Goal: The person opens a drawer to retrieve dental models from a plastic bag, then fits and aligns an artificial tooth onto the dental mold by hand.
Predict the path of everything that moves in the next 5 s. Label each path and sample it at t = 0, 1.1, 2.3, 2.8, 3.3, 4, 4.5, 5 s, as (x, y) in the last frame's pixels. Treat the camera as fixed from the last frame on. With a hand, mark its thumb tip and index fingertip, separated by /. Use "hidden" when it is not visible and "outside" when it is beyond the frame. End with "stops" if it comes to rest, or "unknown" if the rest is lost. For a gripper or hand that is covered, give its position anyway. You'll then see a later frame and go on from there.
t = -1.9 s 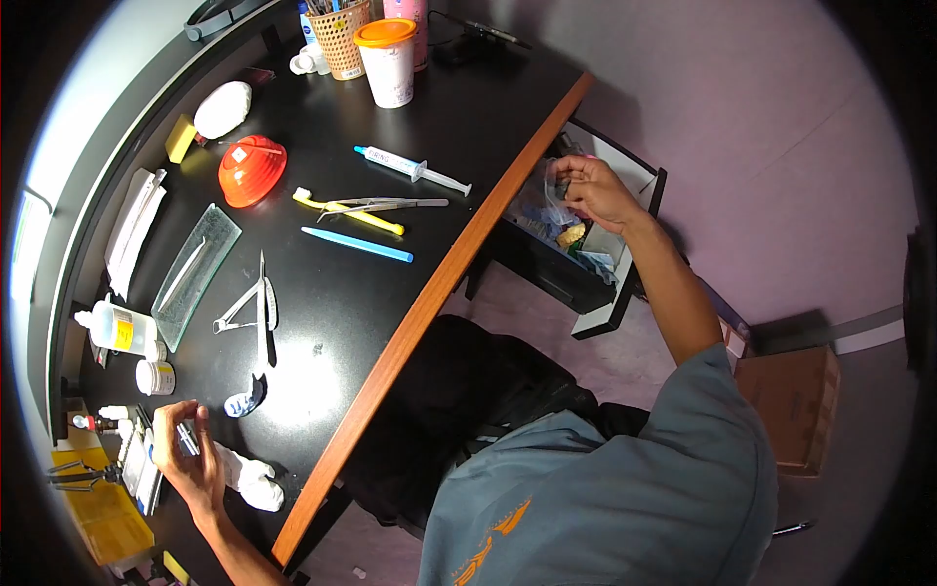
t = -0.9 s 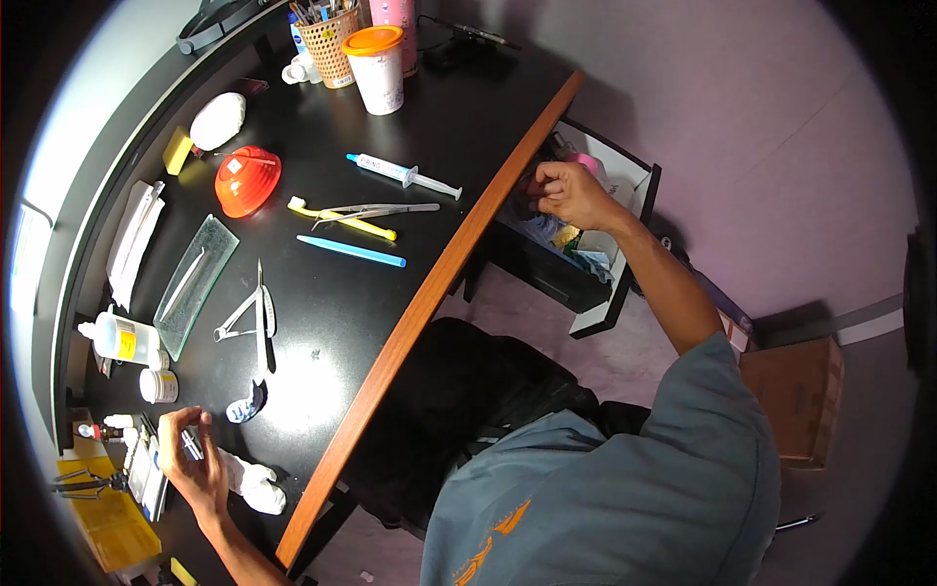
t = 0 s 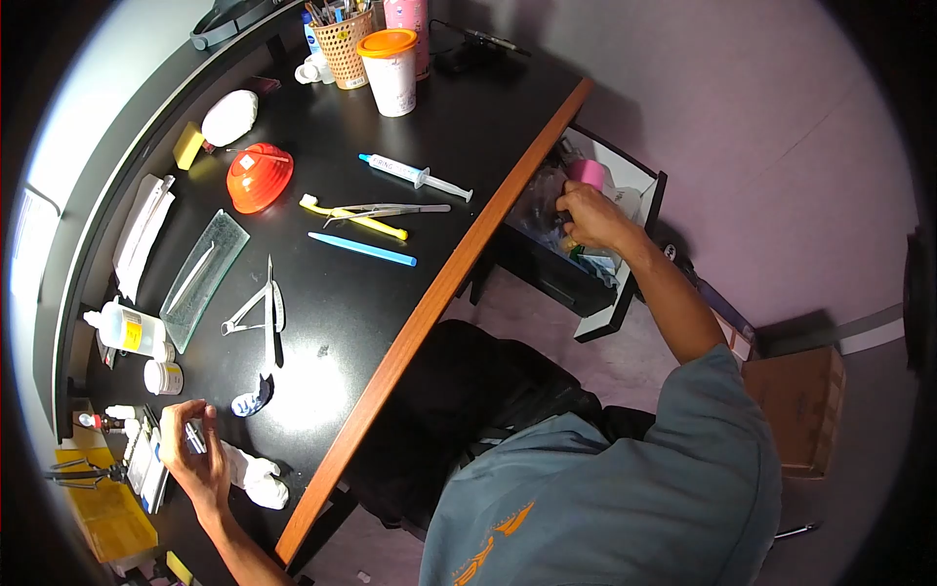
light blue dental arch model: hidden (680, 226) (567, 272) (201, 345) (211, 385) (187, 377) (182, 381) (186, 399)
small artificial tooth: hidden hidden hidden (194, 430) (200, 405) (181, 403) (193, 402) (195, 401)
left hand: (202, 411)/(199, 409) (205, 413)/(200, 410) (176, 418)/(167, 417) (196, 439)/(197, 434) (199, 414)/(205, 406) (186, 413)/(180, 405) (198, 413)/(189, 408) (198, 415)/(195, 404)
right hand: (572, 228)/(559, 210) (681, 187)/(683, 210) (546, 260)/(533, 258) (178, 310)/(187, 314) (188, 357)/(202, 359) (206, 387)/(162, 341) (205, 393)/(153, 333) (214, 408)/(153, 379)

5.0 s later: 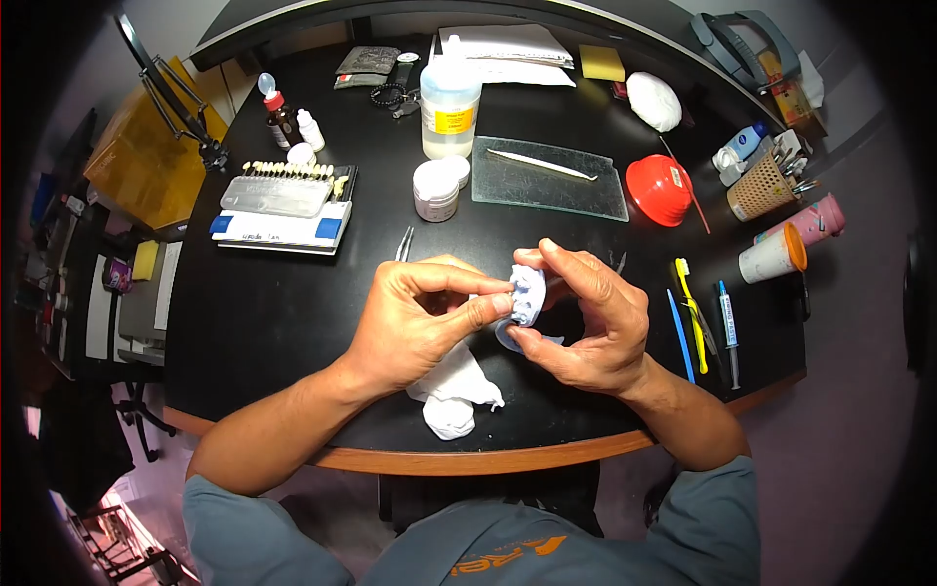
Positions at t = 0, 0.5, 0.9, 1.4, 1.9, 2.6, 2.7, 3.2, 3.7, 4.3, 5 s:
small artificial tooth: (514, 296) (516, 303) (512, 303) hidden hidden (510, 310) (508, 306) (496, 286) (501, 297) stops
left hand: (501, 310)/(505, 295) (500, 321)/(511, 299) (499, 317)/(511, 301) (498, 310)/(504, 303) (499, 311)/(496, 310) (493, 322)/(498, 306) (491, 318)/(496, 303) (480, 301)/(484, 286) (489, 309)/(499, 292) (493, 315)/(501, 296) (491, 317)/(499, 301)
right hand: (523, 326)/(538, 241) (520, 324)/(535, 251) (518, 325)/(531, 255) (512, 329)/(530, 254) (513, 332)/(526, 258) (514, 333)/(524, 258) (514, 333)/(526, 256) (537, 306)/(529, 229) (541, 307)/(522, 235) (543, 298)/(517, 235) (538, 316)/(529, 239)

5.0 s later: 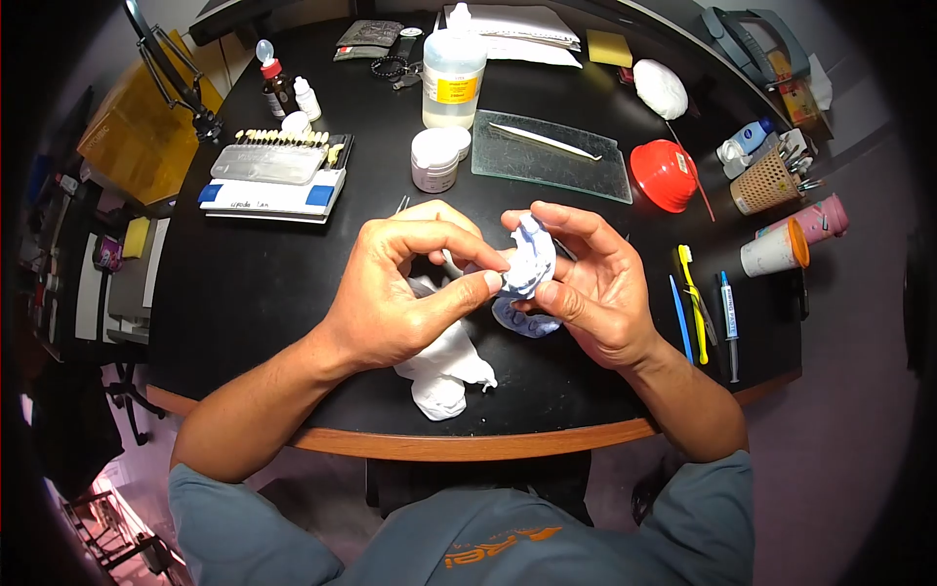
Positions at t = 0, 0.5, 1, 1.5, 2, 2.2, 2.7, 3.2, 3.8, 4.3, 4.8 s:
small artificial tooth: (504, 275) (501, 276) (501, 276) (499, 271) (492, 247) (495, 246) (496, 248) (502, 260) (502, 261) (507, 271) (505, 272)
left hand: (489, 290)/(499, 273) (485, 286)/(499, 273) (485, 286)/(498, 270) (486, 277)/(498, 262) (477, 260)/(486, 245) (479, 259)/(491, 246) (488, 258)/(495, 246) (489, 273)/(496, 260) (487, 276)/(497, 259) (490, 283)/(500, 266) (486, 281)/(493, 270)
right hand: (541, 290)/(533, 209) (537, 301)/(540, 208) (537, 299)/(543, 215) (546, 282)/(539, 212) (554, 261)/(528, 210) (556, 254)/(528, 211) (558, 246)/(528, 222) (544, 265)/(525, 226) (541, 274)/(526, 223) stops

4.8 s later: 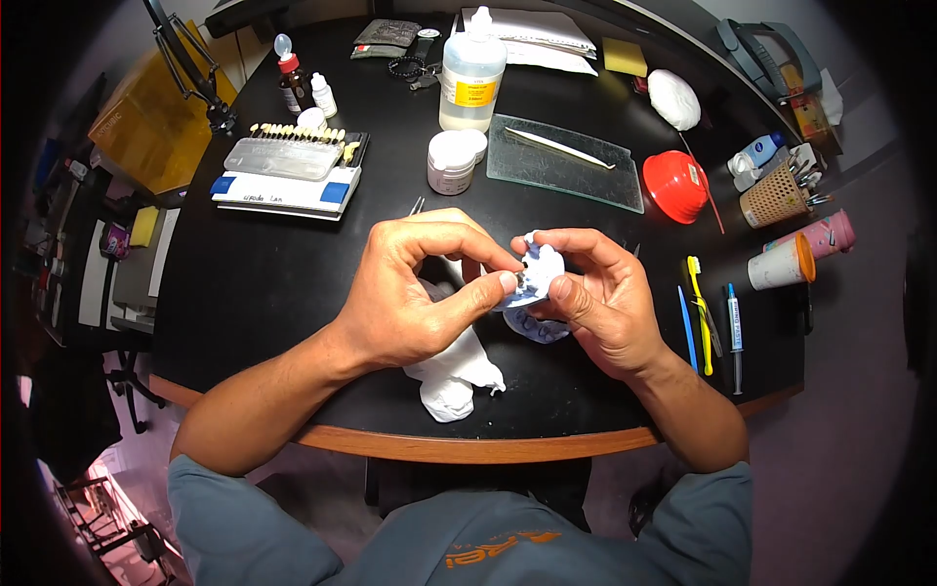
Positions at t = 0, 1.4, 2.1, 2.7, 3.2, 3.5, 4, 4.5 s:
small artificial tooth: (520, 277) (523, 297) (513, 281) (520, 275) (528, 288) (516, 260) (516, 257) (528, 286)
left hand: (501, 285)/(508, 275) (499, 302)/(514, 282) (498, 291)/(504, 273) (506, 292)/(509, 274) (515, 304)/(519, 285) (508, 280)/(515, 262) (510, 276)/(513, 261) (512, 304)/(519, 283)
right hand: (552, 281)/(537, 235) (548, 307)/(558, 197) (554, 299)/(560, 198) (530, 327)/(547, 226) (522, 317)/(552, 243) (522, 316)/(549, 247) (522, 321)/(556, 241) (520, 319)/(552, 255)

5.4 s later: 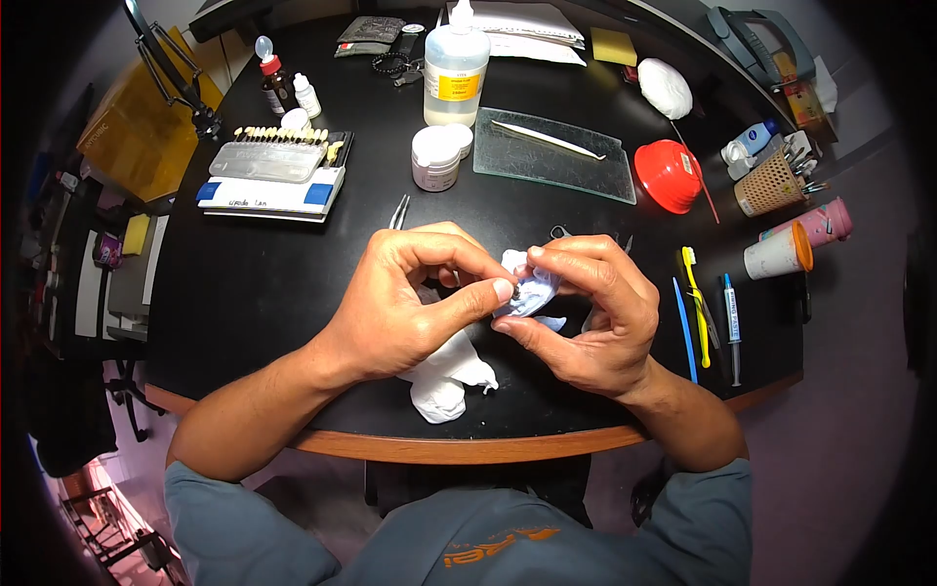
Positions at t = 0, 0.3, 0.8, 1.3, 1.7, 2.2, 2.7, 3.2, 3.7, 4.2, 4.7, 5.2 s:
light blue dental arch model: (530, 287) (526, 288) (528, 289) (532, 284) (530, 286) (531, 287) (532, 280) (530, 268) stops
small artificial tooth: (515, 289) (513, 285) (513, 286) (517, 286) (515, 295) (517, 297) (512, 283) (481, 228) (484, 231) stops
left hand: (497, 296)/(502, 288) (499, 293)/(506, 286) (499, 295)/(507, 287) (497, 298)/(504, 284) (497, 306)/(504, 296) (500, 309)/(507, 296) (497, 296)/(503, 283) (471, 243)/(473, 235) (473, 247)/(475, 234) (479, 251)/(477, 235) stops
right hand: (505, 322)/(533, 258) (505, 324)/(531, 244) (504, 323)/(530, 248) (509, 321)/(532, 250) (514, 317)/(531, 253) (512, 317)/(524, 252) (510, 316)/(534, 237) (521, 308)/(547, 214) (536, 306)/(557, 188) (541, 300)/(551, 184) (536, 302)/(545, 187) (549, 303)/(538, 196)

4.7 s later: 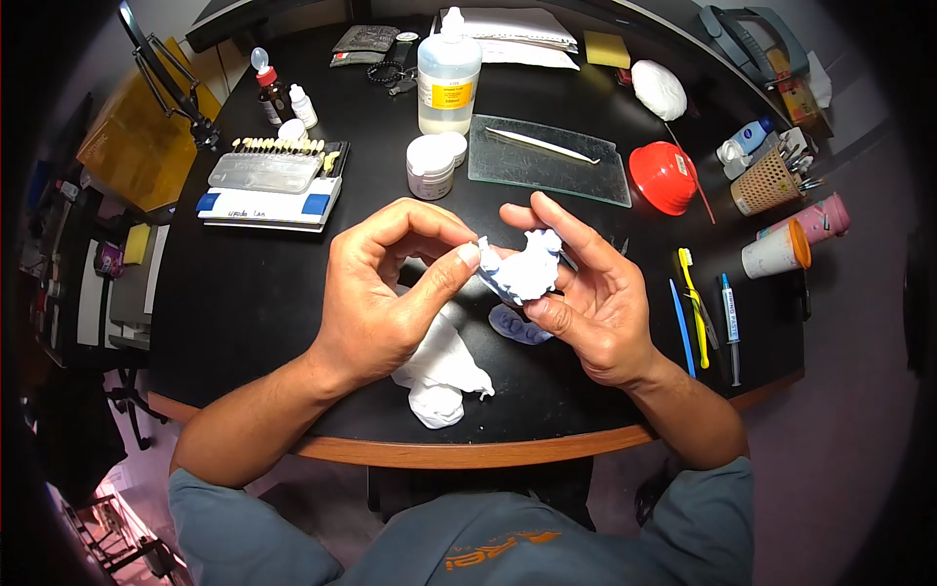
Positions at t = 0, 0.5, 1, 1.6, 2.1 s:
light blue dental arch model: (523, 271) (524, 271) (528, 275) (514, 275) (601, 324)
small artificial tooth: (477, 245) (478, 245) (479, 243) (489, 261) hidden
left hand: (473, 257)/(469, 245) (473, 261)/(473, 251) (471, 257)/(473, 244) (480, 273)/(475, 263) (475, 313)/(468, 303)
right hand: (530, 308)/(537, 194) (543, 309)/(531, 203) (530, 309)/(530, 248) (522, 297)/(527, 274) (639, 259)/(656, 260)

